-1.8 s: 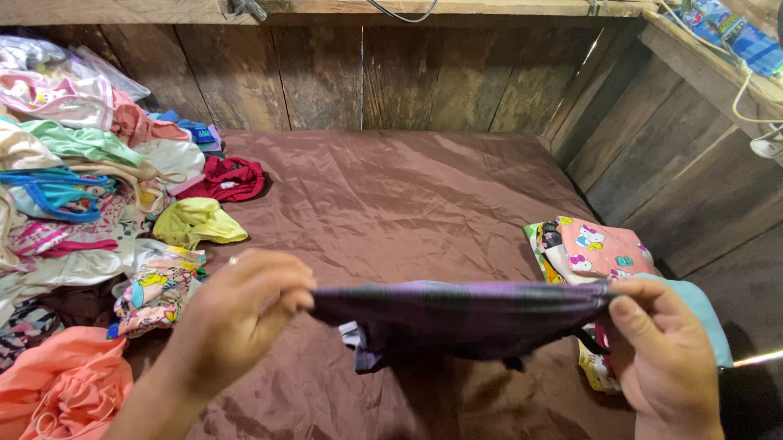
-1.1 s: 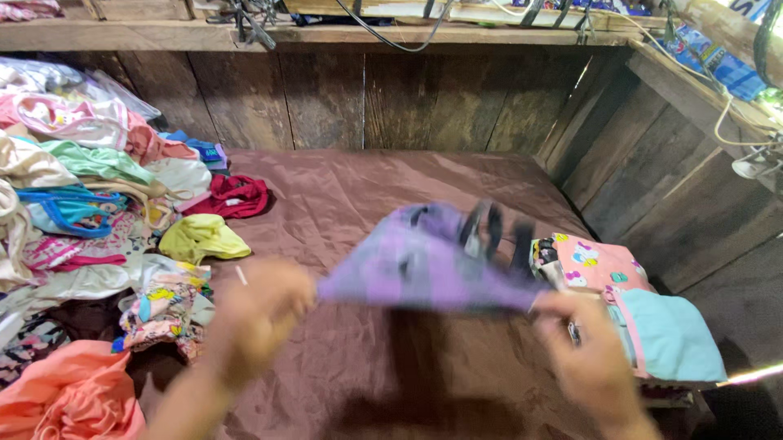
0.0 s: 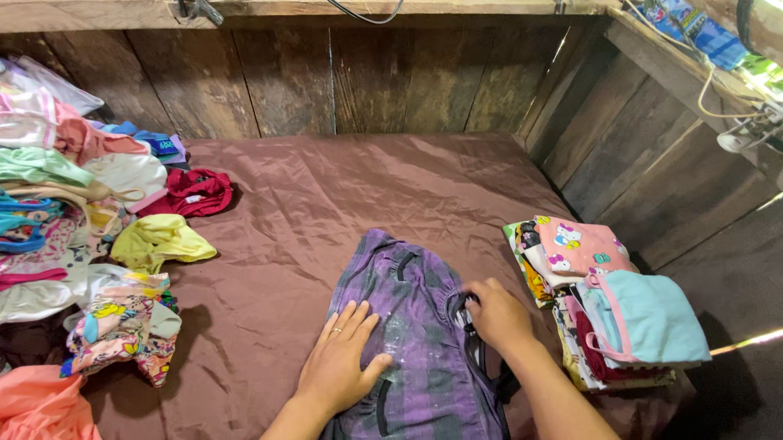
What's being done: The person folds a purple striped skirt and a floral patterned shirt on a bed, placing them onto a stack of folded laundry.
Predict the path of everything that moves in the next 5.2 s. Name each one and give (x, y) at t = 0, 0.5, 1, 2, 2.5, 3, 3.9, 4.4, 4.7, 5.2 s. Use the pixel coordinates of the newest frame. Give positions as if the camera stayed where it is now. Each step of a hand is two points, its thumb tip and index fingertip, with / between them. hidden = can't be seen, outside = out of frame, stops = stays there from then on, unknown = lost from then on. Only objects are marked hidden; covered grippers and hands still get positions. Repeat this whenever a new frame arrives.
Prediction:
purple and black plaid dress: (414, 346) (414, 338) (420, 349) (426, 339) (414, 350) (393, 340) (379, 340) (380, 340) (385, 339) (386, 338)
left hand: (389, 359)/(374, 315) (390, 362)/(373, 319) (389, 360)/(376, 314) (404, 319)/(390, 282) (388, 260)/(382, 247) (353, 233)/(344, 235) (345, 294)/(328, 269) (343, 293)/(328, 272) stops
right hand: (467, 303)/(467, 290) (501, 288)/(508, 280) (510, 377)/(517, 366) (527, 367)/(534, 351) (364, 423)/(356, 413) (332, 420)/(333, 417) (444, 296)/(443, 282) (467, 283)/(470, 273) (441, 309)/(449, 298) (470, 320)/(468, 304)

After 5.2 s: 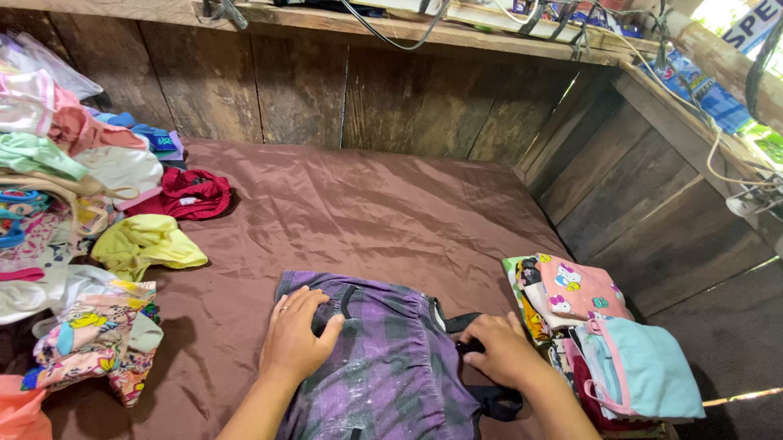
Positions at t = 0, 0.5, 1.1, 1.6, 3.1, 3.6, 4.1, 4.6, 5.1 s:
purple and black plaid dress: (377, 369) (377, 362) (378, 361) (377, 361) (375, 367) (372, 373) (376, 383) (368, 390) (372, 388)
left hand: (338, 319)/(323, 298) (338, 319)/(322, 299) (339, 320)/(321, 293) (339, 319)/(320, 290) outside/(404, 414) outside outside/(333, 409) outside/(286, 416) outside
right hand: (466, 358)/(465, 340) (478, 321)/(472, 311) (426, 307)/(439, 305) (439, 283)/(443, 289) (529, 393)/(517, 379) (526, 389)/(517, 370) (464, 417)/(451, 378) (397, 426)/(402, 377) outside/(438, 389)

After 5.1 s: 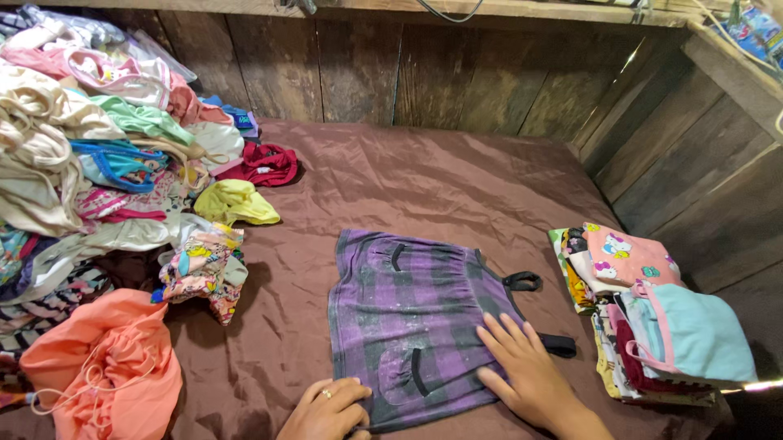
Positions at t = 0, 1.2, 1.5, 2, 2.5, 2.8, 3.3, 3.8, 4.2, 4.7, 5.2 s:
left hand: (365, 429)/(358, 422) (357, 399)/(354, 402) (355, 408)/(350, 409) (354, 339)/(345, 330) (344, 336)/(332, 305) (415, 365)/(405, 314) (395, 369)/(373, 312) (368, 340)/(359, 307) (375, 246)/(374, 231) (365, 289)/(368, 277) (357, 348)/(364, 341)
right hand: (480, 376)/(480, 330) (530, 395)/(516, 371) (539, 408)/(530, 389) (515, 326)/(507, 315) (496, 322)/(501, 310) (444, 349)/(449, 316) (474, 346)/(489, 307) (458, 333)/(463, 308) (476, 276)/(477, 265) (492, 293)/(491, 282) (506, 328)/(502, 316)

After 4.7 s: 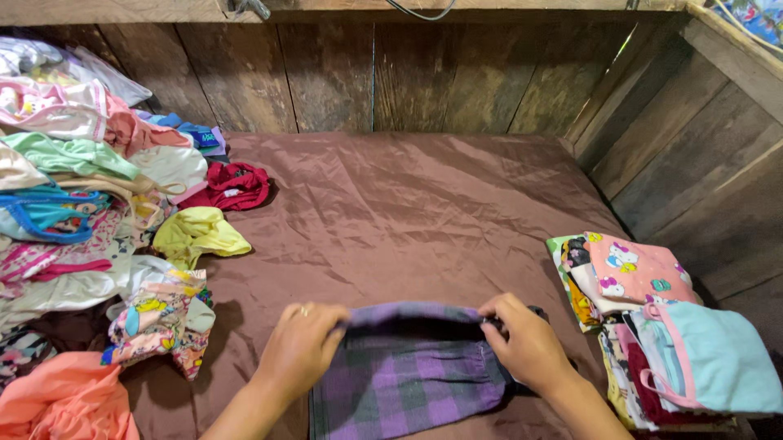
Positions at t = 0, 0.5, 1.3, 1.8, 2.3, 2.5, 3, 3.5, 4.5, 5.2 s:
purple and black plaid dress: (406, 370) (410, 387) (412, 390) (406, 386) (414, 383) (413, 384) (419, 382) (417, 384) (416, 389) (393, 404)
left hand: (341, 333)/(345, 319) (336, 404)/(344, 396) outside/(353, 417) (379, 426)/(349, 360) (415, 394)/(382, 336) (394, 397)/(359, 337) stops
right hand: (484, 327)/(483, 313) (503, 365)/(497, 352) (504, 369)/(495, 357) (443, 373)/(452, 328) (442, 371)/(450, 325) (454, 370)/(460, 333) (559, 404)/(579, 361) (548, 368)/(552, 367) (528, 338)/(547, 301) (451, 345)/(445, 322)

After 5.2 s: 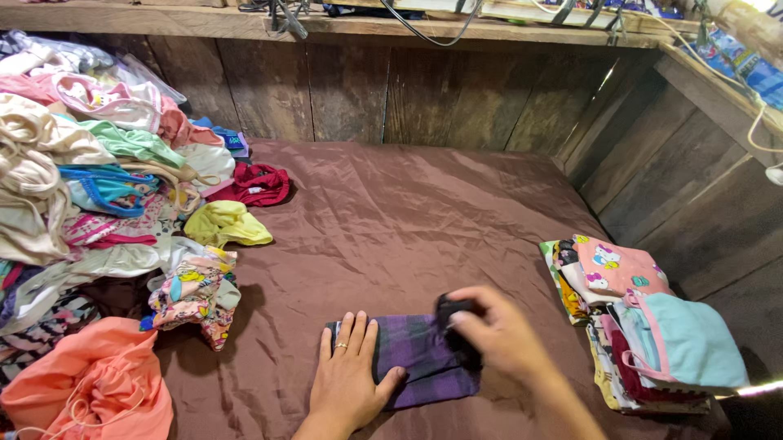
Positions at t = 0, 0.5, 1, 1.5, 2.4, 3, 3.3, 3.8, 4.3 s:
purple and black plaid dress: (407, 361) (393, 361) (391, 363) (381, 363) (390, 364) (402, 364) (413, 354) (456, 349) (453, 348)
left hand: (401, 370)/(371, 317) (388, 375)/(369, 321) (364, 365)/(363, 325) (358, 354)/(346, 317) (358, 354)/(345, 316) (353, 343)/(342, 329) (375, 320)/(370, 313) (438, 324)/(437, 310) (448, 358)/(441, 319)
right hand: (456, 320)/(451, 302) (431, 355)/(423, 331) (416, 352)/(423, 320) (401, 368)/(400, 334) (414, 367)/(416, 328) (419, 377)/(417, 343) (422, 381)/(423, 336) (469, 332)/(481, 301) (474, 326)/(472, 304)

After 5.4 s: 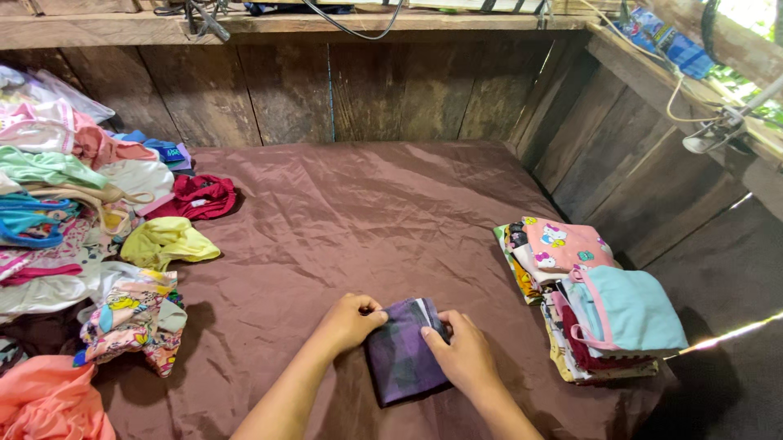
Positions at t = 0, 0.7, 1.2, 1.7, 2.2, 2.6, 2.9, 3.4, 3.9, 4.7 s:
purple and black plaid dress: (407, 351) (406, 351) (397, 352) (396, 354) (400, 356) (401, 354) (405, 353) (407, 353) (415, 353) (581, 270)
left hand: (387, 317)/(381, 313) (382, 318)/(372, 290) (412, 373)/(390, 317) (394, 358)/(382, 304) (371, 312)/(373, 307) (375, 311)/(370, 294) (410, 365)/(389, 316) (423, 369)/(406, 318) (415, 356)/(403, 317) (564, 259)/(558, 251)
right hand: (426, 331)/(437, 324) (427, 333)/(437, 317) (395, 353)/(401, 311) (398, 349)/(401, 313) (398, 351)/(401, 315) (406, 344)/(411, 312) (430, 330)/(451, 311) (419, 330)/(419, 323) (425, 347)/(424, 325) (620, 258)/(618, 236)

